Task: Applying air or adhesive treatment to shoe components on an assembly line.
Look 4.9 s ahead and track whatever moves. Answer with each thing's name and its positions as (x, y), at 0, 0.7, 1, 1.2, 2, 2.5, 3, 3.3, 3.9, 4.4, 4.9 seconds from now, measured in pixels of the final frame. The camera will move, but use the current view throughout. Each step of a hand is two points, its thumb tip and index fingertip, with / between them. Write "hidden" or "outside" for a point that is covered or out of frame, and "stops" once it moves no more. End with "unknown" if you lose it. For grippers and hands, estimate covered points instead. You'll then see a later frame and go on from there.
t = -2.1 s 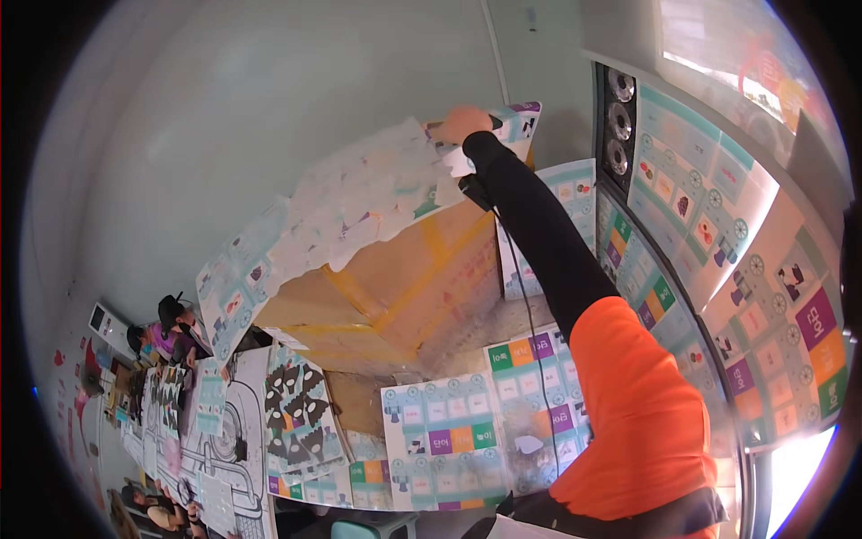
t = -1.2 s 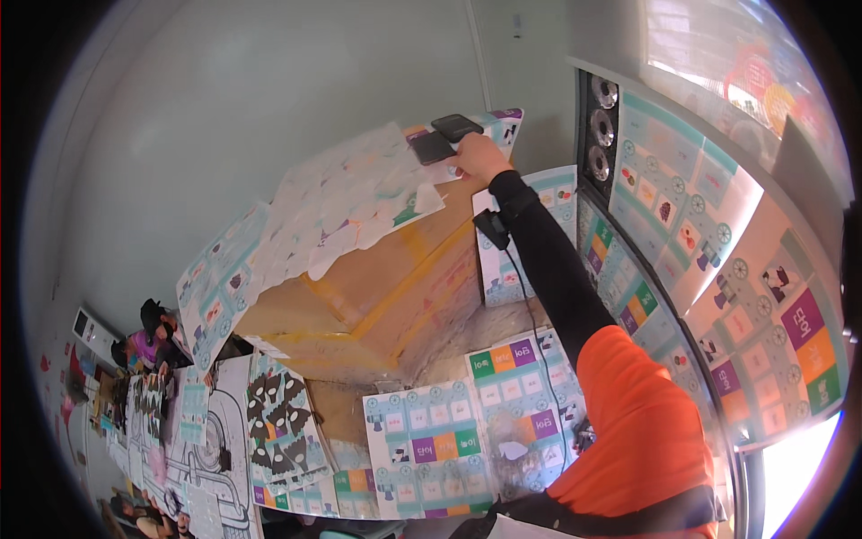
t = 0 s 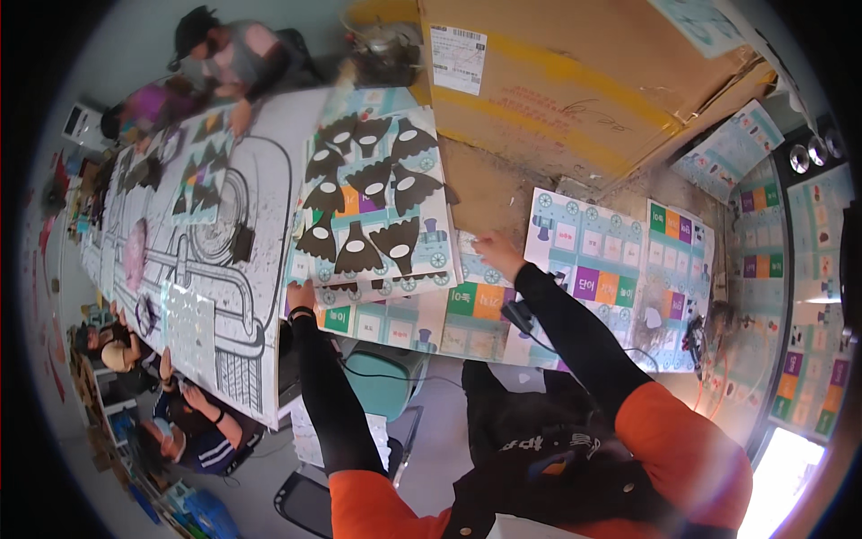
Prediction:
stack of printed boards with black cutouts: (374, 202) (382, 191) (388, 187) (379, 193) (522, 307) (660, 302) (658, 279) stops
spray gun with hoses: (695, 337) (695, 337) (695, 337) (695, 337) (695, 337) (695, 337) (705, 329) (706, 339) (701, 356) (688, 346) (686, 350)
left hand: (316, 277)/(304, 278) (319, 246)/(324, 244) (329, 244)/(333, 238) (328, 250)/(328, 240) (510, 418)/(495, 407) (656, 360)/(654, 348) (662, 325)/(659, 315) (663, 327)/(657, 318) (707, 340)/(715, 330) (700, 334)/(708, 327) (697, 336)/(708, 328)
right hand: (480, 244)/(484, 243) (442, 218)/(465, 217) (449, 215)/(470, 216) (442, 216)/(454, 212) (633, 354)/(633, 344) (718, 360)/(718, 353) (734, 344)/(738, 331) (736, 350)/(739, 337) (742, 362)/(738, 352) (730, 352)/(725, 349) (727, 356)/(723, 357)

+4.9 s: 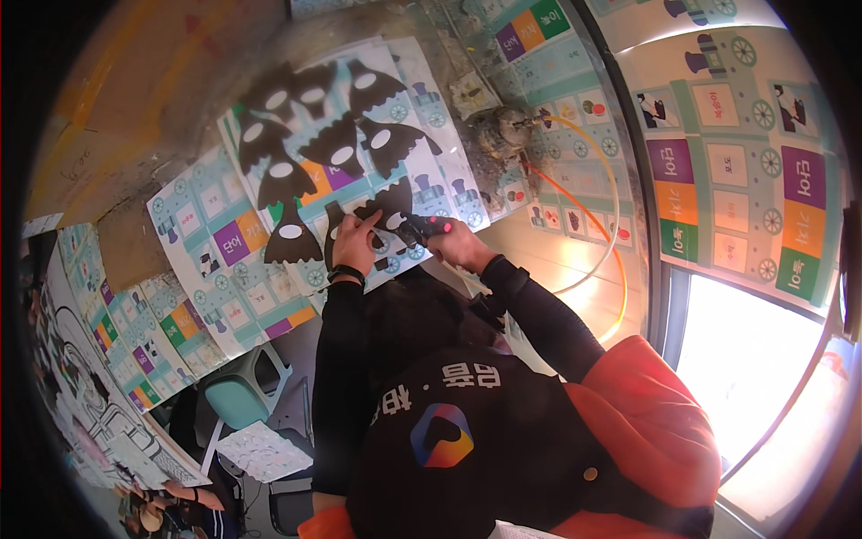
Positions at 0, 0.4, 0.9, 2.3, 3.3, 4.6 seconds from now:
spray gun with hoses: (422, 229) (422, 227) (432, 219) (415, 233) (369, 231) (376, 231)
left hand: (370, 235)/(381, 212) (371, 235)/(381, 211) (371, 234)/(381, 210) (328, 255)/(327, 229) (316, 259)/(316, 218) (310, 254)/(309, 216)
right hand: (431, 242)/(432, 244) (433, 240)/(434, 237) (440, 234)/(438, 224) (417, 263)/(412, 248) (348, 254)/(351, 248) (354, 253)/(358, 244)

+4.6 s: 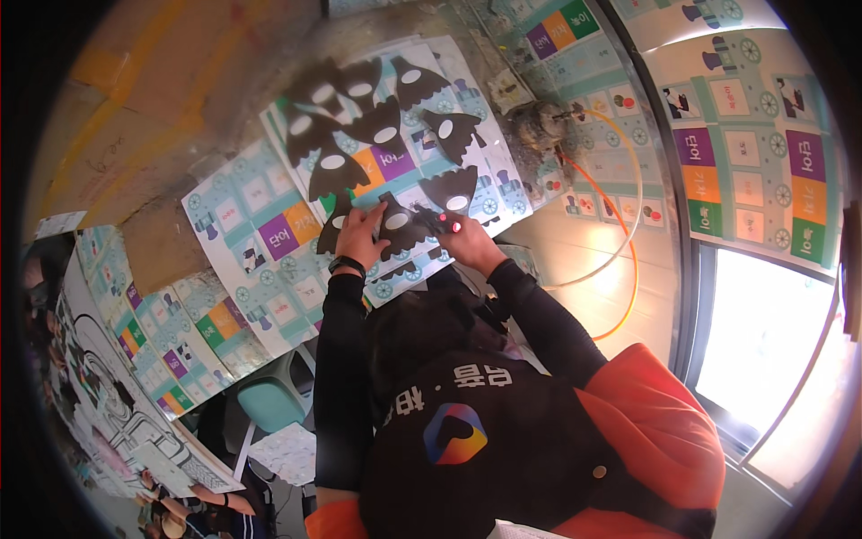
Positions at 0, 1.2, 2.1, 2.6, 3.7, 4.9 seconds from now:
spray gun with hoses: (435, 222) (369, 250) (371, 257) (373, 261) (559, 212) (551, 253)
left hand: (384, 242)/(384, 204) (346, 269)/(342, 226) (346, 269)/(343, 225) (347, 270)/(339, 227) (440, 436)/(438, 435) (423, 458)/(419, 454)
right hand: (439, 236)/(439, 229) (372, 263)/(372, 256) (377, 270)/(378, 262) (381, 274)/(383, 265) (571, 228)/(578, 219) (562, 267)/(566, 252)

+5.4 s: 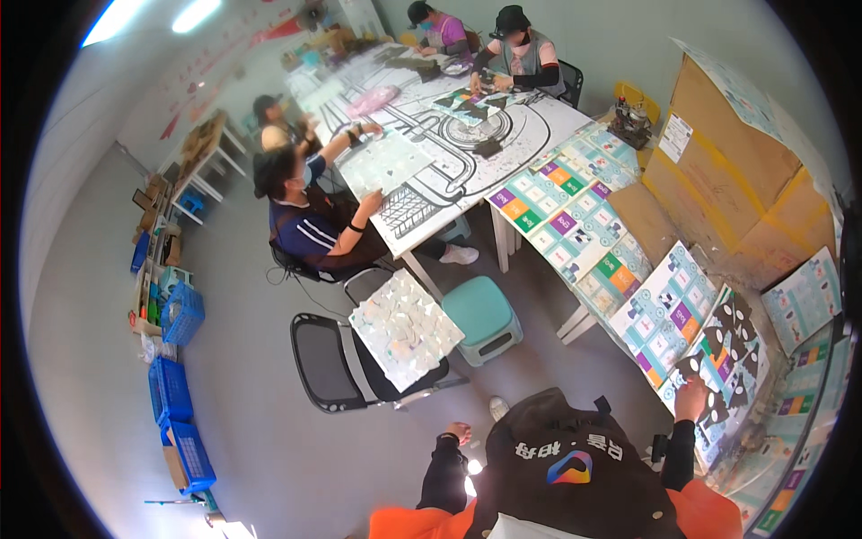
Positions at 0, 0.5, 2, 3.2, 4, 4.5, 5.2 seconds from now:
left hand: (468, 427)/(471, 428) (472, 387)/(474, 389) (468, 279)/(502, 270) (493, 356)/(503, 348) (477, 429)/(482, 431) (478, 429)/(481, 429) (516, 414)/(514, 415)
right hand: (687, 388)/(689, 382) (634, 386)/(636, 391) (592, 310)/(560, 320) (561, 173)/(554, 145) (562, 333)/(568, 335) (594, 359)/(595, 363) (621, 347)/(621, 351)

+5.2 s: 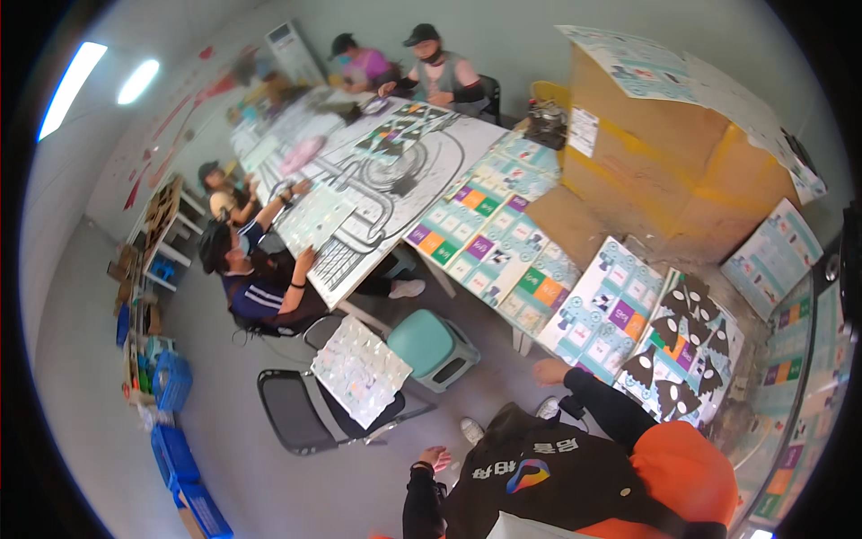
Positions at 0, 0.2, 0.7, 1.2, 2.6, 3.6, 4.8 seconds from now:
spray gun with hoses: hidden hidden hidden hidden (742, 411) (710, 296) (723, 330)
left hand: (445, 445)/(446, 446) (457, 430)/(459, 431) (443, 408)/(444, 405) (428, 450)/(429, 454) (685, 322)/(685, 310) (683, 303)/(695, 286) (679, 313)/(687, 292)
right hand: (536, 376)/(539, 380) (538, 381)/(540, 384) (554, 412)/(556, 415) (564, 436)/(564, 437) (736, 415)/(742, 415) (709, 297)/(706, 300) (725, 339)/(722, 328)

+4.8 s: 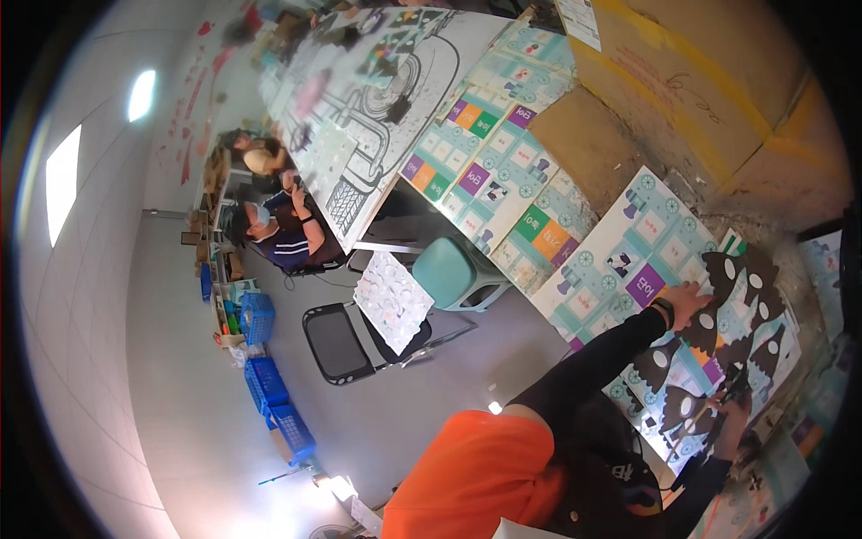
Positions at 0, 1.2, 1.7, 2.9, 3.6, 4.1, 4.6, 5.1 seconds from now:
spray gun with hoses: (733, 387) (729, 413) (728, 418) (733, 430) (749, 322) (745, 319) (752, 328) (781, 407)
left hand: (688, 327)/(710, 298) (672, 342)/(690, 315) (668, 346)/(688, 319) (686, 348)/(701, 324) (710, 307)/(734, 285) (709, 305)/(733, 282) (714, 307)/(738, 286) (760, 347)/(776, 334)
right hand: (727, 405)/(734, 382) (720, 435)/(725, 415) (717, 437)/(721, 417) (726, 441)/(731, 420) (741, 333)/(738, 330) (741, 326)/(736, 328) (748, 341)/(745, 339) (770, 424)/(774, 408)

